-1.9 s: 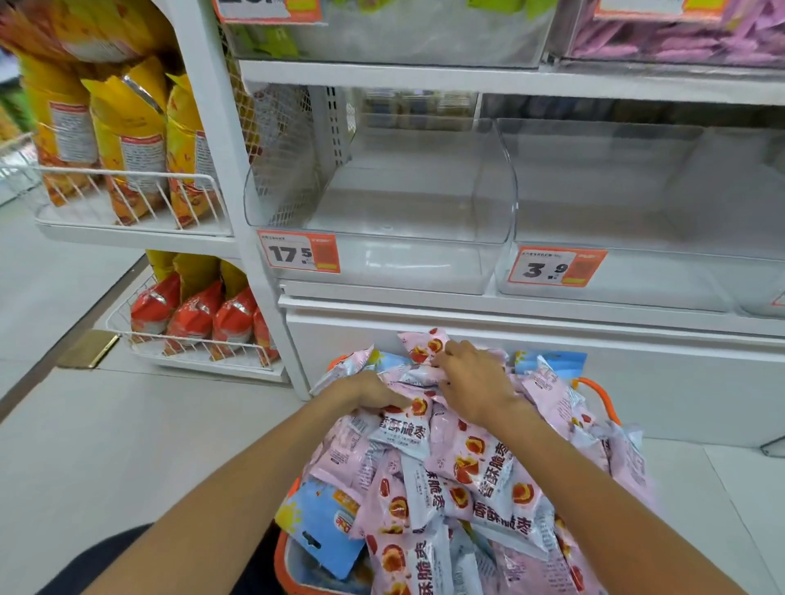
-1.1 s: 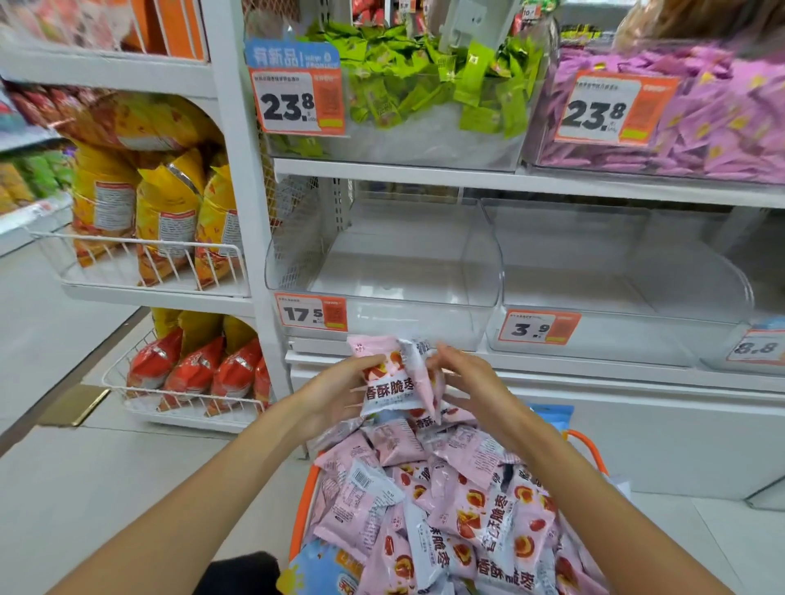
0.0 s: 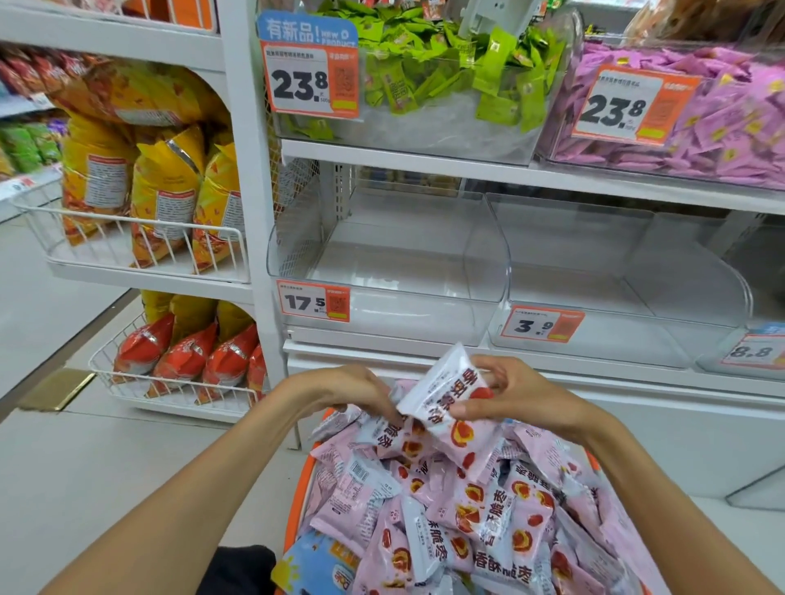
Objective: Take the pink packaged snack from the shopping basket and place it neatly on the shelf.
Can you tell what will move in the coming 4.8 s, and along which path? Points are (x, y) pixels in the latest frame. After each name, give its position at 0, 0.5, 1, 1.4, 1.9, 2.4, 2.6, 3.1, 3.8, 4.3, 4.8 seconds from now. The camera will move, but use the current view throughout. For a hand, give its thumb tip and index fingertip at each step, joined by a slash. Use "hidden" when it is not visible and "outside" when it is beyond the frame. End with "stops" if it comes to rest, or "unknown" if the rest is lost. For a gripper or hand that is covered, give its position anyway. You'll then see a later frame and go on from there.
pink jujube snack packet: (456, 411) (441, 367) (447, 334) (458, 424) (436, 360) (418, 267) (391, 236) (345, 234) (340, 233) stops
pink jujube snack packet: (392, 434) (407, 383) (407, 325) (396, 389) (393, 335) (372, 250) (352, 206) hidden hidden hidden hidden
left hand: (401, 414)/(397, 411) (423, 354)/(427, 367) (415, 324)/(436, 332) (395, 356)/(406, 372) (415, 352)/(409, 340) (396, 251)/(405, 264) (363, 197)/(363, 229) (306, 243)/(302, 208) (313, 237)/(304, 201) (316, 242)/(312, 208) (311, 242)/(327, 224)
right hand: (451, 415)/(442, 382) (436, 356)/(435, 340) (439, 315)/(440, 332) (459, 421)/(450, 402) (420, 345)/(448, 331) (403, 266)/(402, 261) (377, 232)/(374, 232) (330, 229)/(343, 230) (325, 243)/(339, 239) (326, 249)/(340, 244) (355, 229)/(352, 233)

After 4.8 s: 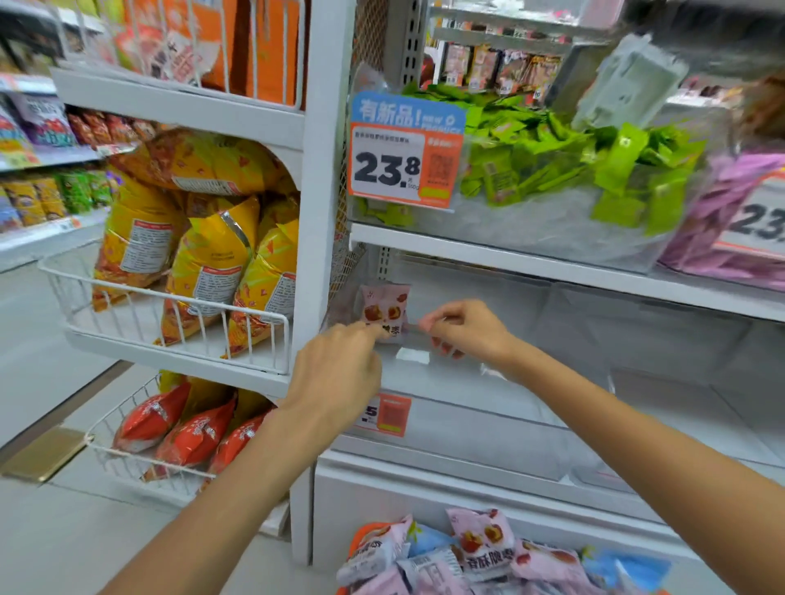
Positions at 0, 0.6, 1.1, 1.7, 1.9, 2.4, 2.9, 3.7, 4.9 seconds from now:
pink jujube snack packet: (375, 552) (375, 552) (395, 565) (426, 554) (428, 579) (428, 572) (446, 560) (459, 522) (394, 351)
pink jujube snack packet: hidden outside outside (518, 551) (524, 561) (500, 562) (484, 536) (514, 576) (435, 360)
left hand: (372, 340)/(392, 317) (353, 565)/(360, 565) (390, 561)/(393, 566) outside/(413, 535) outside/(416, 564) (451, 564)/(442, 545) (476, 493)/(474, 496) (500, 571)/(495, 539) (412, 360)/(397, 322)
right hand: (423, 324)/(420, 329) outside/(450, 566) outside/(442, 575) (536, 558)/(502, 541) (523, 555)/(498, 542) (508, 563)/(490, 524) (486, 536)/(502, 523) (508, 575)/(503, 499) (432, 359)/(448, 351)

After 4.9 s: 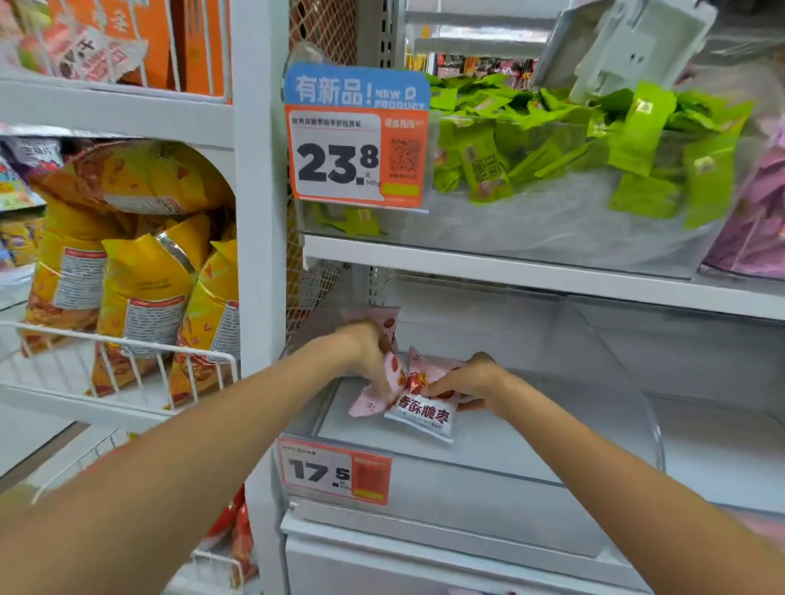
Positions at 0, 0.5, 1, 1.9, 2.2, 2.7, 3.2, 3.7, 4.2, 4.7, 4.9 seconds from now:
pink jujube snack packet: (378, 386) (366, 364) (352, 376) (384, 346) (383, 350) (381, 352) hidden hidden hidden hidden hidden
pink jujube snack packet: (426, 395) (428, 393) (392, 377) (364, 381) (361, 383) (356, 385) (360, 374) stops
left hand: (396, 398)/(380, 352) (362, 341)/(375, 321) (357, 316)/(365, 306) (356, 348)/(361, 331) (353, 356)/(357, 336) (360, 335)/(361, 330) (436, 481)/(436, 455) outside outside outside outside
right hand: (422, 395)/(441, 384) (417, 399)/(434, 381) (382, 381)/(400, 364) (363, 403)/(374, 374) (361, 401)/(367, 377) (379, 388)/(387, 376) (497, 479)/(487, 489) outside outside outside outside

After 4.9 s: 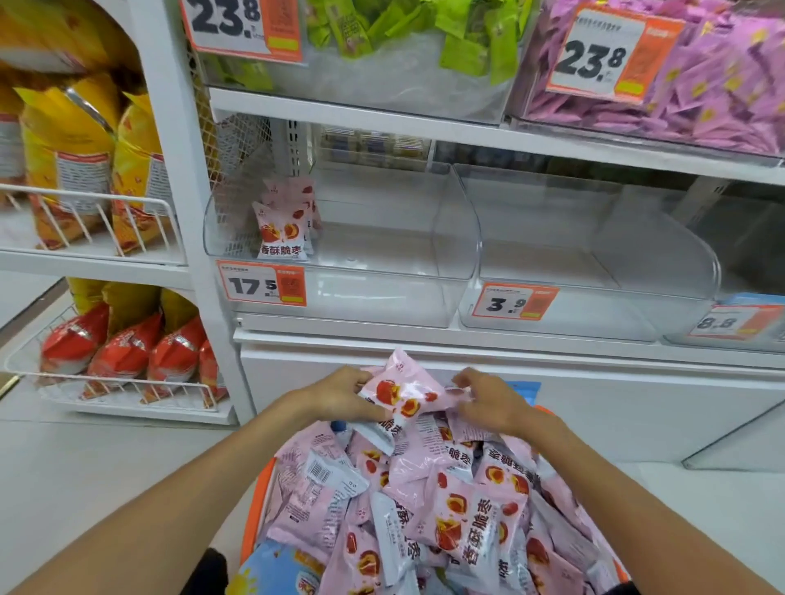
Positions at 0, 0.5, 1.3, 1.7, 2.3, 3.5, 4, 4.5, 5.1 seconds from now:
pink jujube snack packet: (400, 393) (352, 385) (336, 369) (350, 336) (320, 373) hidden hidden hidden hidden
pink jujube snack packet: (464, 417) (445, 388) (369, 387) (378, 381) (378, 363) (291, 241) (284, 243) (282, 239) (268, 233)
left hand: (393, 414)/(394, 398) (348, 398)/(351, 389) (338, 349)/(361, 381) (382, 367)/(371, 355) (333, 304)/(354, 342) (274, 245)/(266, 249) (262, 224)/(265, 202) (272, 236)/(266, 197) (293, 227)/(299, 207)
right hand: (453, 398)/(452, 381) (458, 378)/(455, 367) (398, 435)/(371, 406) (381, 389)/(413, 367) (380, 345)/(353, 328) (294, 252)/(308, 233) (275, 255)/(290, 239) (287, 266)/(289, 244) (335, 235)/(327, 234)

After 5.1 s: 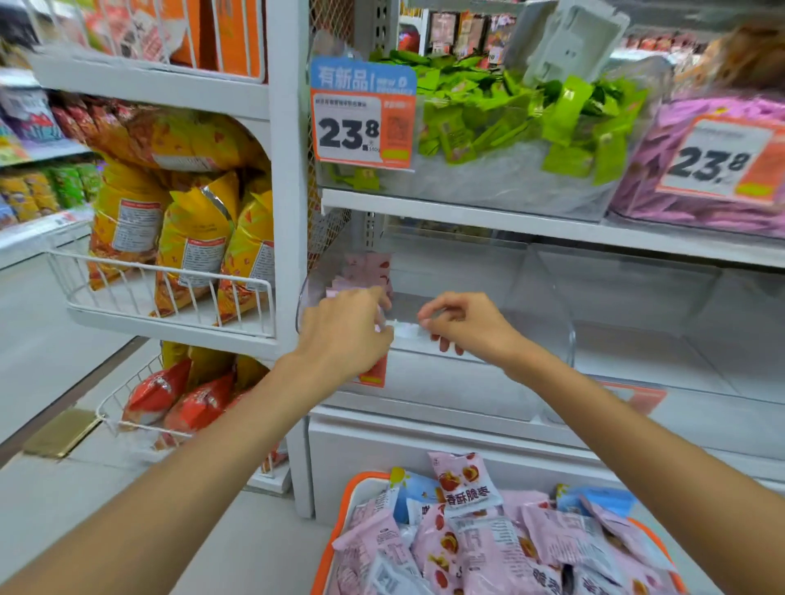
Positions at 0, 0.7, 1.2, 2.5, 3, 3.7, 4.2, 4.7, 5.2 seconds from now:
pink jujube snack packet: hidden (377, 542) (370, 563) (423, 519) (423, 483) (385, 305) (344, 324) (363, 310) (365, 312)
pink jujube snack packet: (386, 577) outside (411, 558) (537, 552) (497, 497) (444, 286) (384, 331) (361, 325) (359, 331)
left hand: (385, 315)/(391, 293) (345, 593)/(350, 584) (346, 581)/(389, 506) (429, 518)/(430, 511) (436, 469)/(442, 481) (384, 286)/(377, 283) (344, 304)/(348, 290) (346, 336)/(350, 299) (340, 335)/(354, 293)
right hand: (424, 323)/(418, 322) outside/(401, 545) (440, 545)/(433, 532) (546, 559)/(530, 538) (509, 500)/(486, 480) (443, 282)/(446, 275) (387, 341)/(391, 329) (350, 332)/(374, 331) (364, 342)/(369, 344)

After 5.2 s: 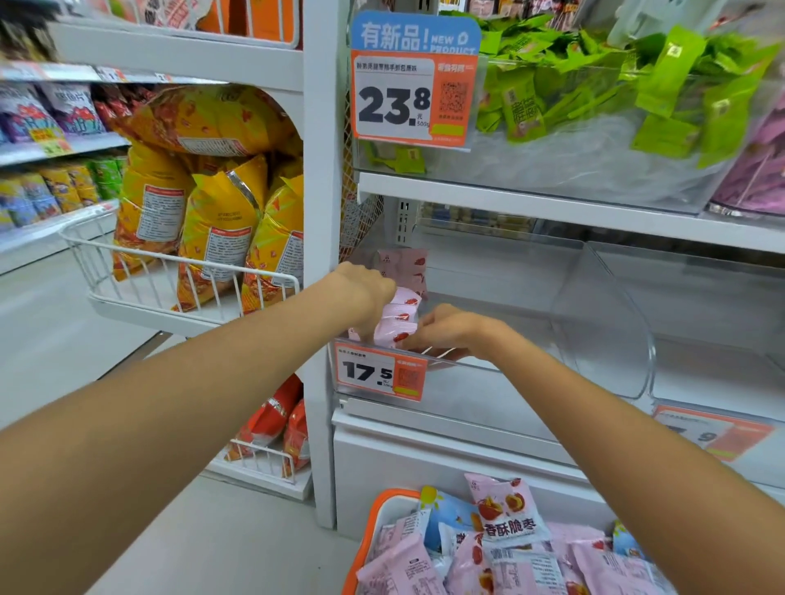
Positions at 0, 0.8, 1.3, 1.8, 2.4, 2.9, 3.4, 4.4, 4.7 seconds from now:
pink jujube snack packet: outside outside outside (480, 579) outside outside outside outside (573, 568)
pink jujube snack packet: outside outside outside outside outside (629, 565) outside (485, 554) (470, 506)
left hand: (371, 338)/(387, 292) (439, 477)/(453, 471) outside/(436, 563) (473, 586)/(462, 530) (550, 587)/(552, 588) (529, 563)/(516, 544) outside (485, 534)/(492, 554) (474, 495)/(472, 496)
right hand: (398, 346)/(403, 349) (566, 524)/(558, 531) outside/(512, 574) (600, 590)/(580, 577) (637, 586)/(622, 577) (617, 574)/(604, 553) outside/(553, 558) (536, 568)/(518, 551) (561, 562)/(550, 538)

